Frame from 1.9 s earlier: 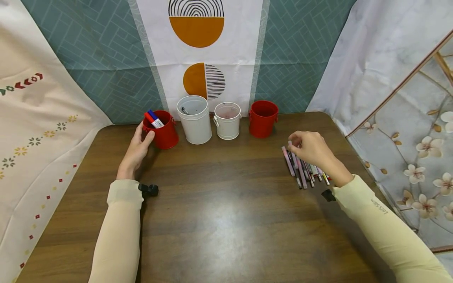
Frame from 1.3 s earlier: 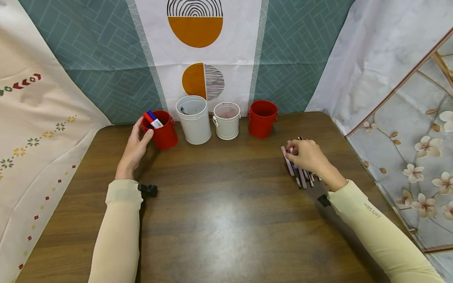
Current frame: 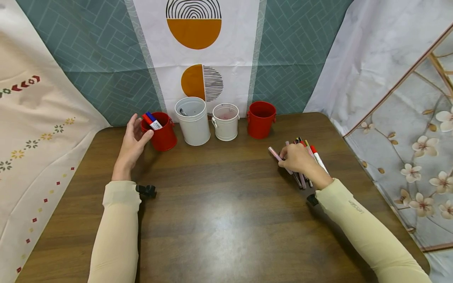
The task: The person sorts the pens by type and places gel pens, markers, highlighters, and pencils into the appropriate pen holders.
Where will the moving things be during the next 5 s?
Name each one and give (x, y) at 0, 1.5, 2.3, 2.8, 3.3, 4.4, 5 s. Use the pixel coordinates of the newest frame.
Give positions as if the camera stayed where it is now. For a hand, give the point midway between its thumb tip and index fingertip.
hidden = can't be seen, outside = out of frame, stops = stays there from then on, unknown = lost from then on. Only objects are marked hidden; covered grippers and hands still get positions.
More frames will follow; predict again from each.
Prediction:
pink highlighter: (280, 160) (270, 123) (267, 122) (265, 122) (264, 123) (239, 96) (232, 103)
left hand: (141, 122) (215, 123) (218, 119) stops
right hand: (279, 161) (269, 127) (266, 126) (264, 126) (262, 126) (236, 97) (230, 103)

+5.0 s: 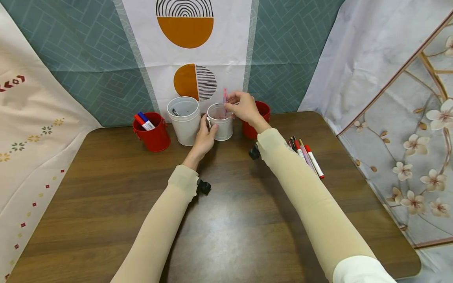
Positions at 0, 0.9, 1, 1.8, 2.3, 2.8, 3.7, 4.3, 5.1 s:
pink highlighter: (225, 103) (220, 117) stops
black gel pen: (284, 168) (284, 168) (284, 168) (284, 168) (284, 168) (284, 168) (283, 169) (276, 161) (262, 142)
left hand: (210, 118) (211, 118) (211, 118) (210, 119) (210, 119) (210, 119) (210, 119) (210, 120) (204, 128)
right hand: (223, 103) (227, 102) (230, 101) (275, 114) (281, 137) (281, 156) (279, 167) (275, 160) (260, 142)

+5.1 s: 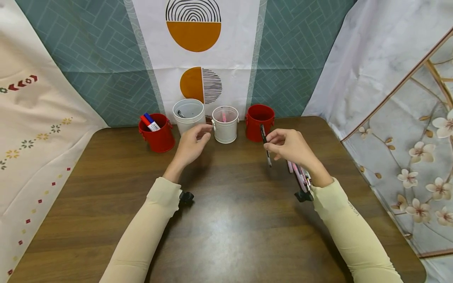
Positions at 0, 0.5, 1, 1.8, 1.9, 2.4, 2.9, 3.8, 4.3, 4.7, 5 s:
black gel pen: (266, 145) (258, 136) (249, 128) (237, 131) (235, 129) (214, 101) (199, 86) (192, 100) (183, 114) stops
left hand: (208, 130) (181, 116) (174, 115) (178, 120) stops
right hand: (264, 145) (257, 135) (248, 128) (236, 131) (233, 128) (212, 101) (197, 85) (191, 101) (195, 100) (220, 96) (256, 98)

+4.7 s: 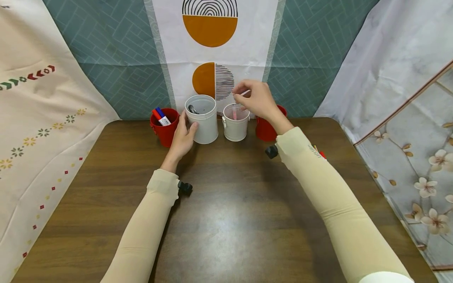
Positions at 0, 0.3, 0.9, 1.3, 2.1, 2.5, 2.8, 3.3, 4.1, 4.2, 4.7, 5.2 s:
pink highlighter: (298, 159) (298, 159) (298, 159) (298, 159) (296, 160) (294, 158) (286, 145) (275, 132) (272, 122) stops
left hand: (190, 116) (190, 115) (190, 115) (190, 115) (190, 116) (190, 115) (190, 115) (191, 115) (188, 113) (186, 111) (202, 112) (224, 120)
right hand: (233, 93) (269, 96) (293, 126) (295, 145) (293, 157) (291, 155) (286, 143) (273, 129) (269, 122) stops

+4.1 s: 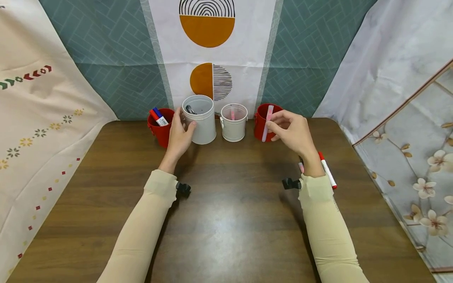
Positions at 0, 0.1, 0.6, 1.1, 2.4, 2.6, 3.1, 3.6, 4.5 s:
pink highlighter: (268, 123) (268, 123) (269, 121) (268, 122) (263, 121) (263, 121) (256, 107) (243, 100) (237, 114)
left hand: (185, 114) (184, 111) (199, 112) (222, 121) stops
right hand: (267, 123) (267, 123) (268, 122) (266, 122) (262, 121) (262, 121) (254, 105) (240, 95) (234, 106)

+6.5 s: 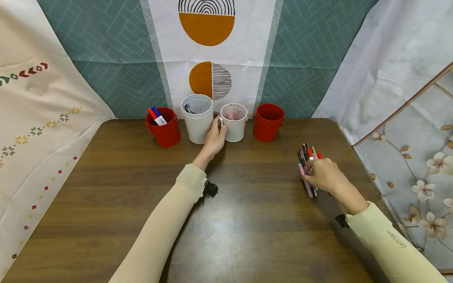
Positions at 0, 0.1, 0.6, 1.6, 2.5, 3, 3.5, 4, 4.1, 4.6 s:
pink highlighter: (305, 181) (305, 180) (303, 181) (275, 144) (247, 105) (238, 99) (235, 103) (236, 108) (236, 108) (232, 116)
right hand: (302, 175) (302, 177) (300, 179) (273, 145) (244, 103) (236, 97) (234, 102) (234, 106) stops

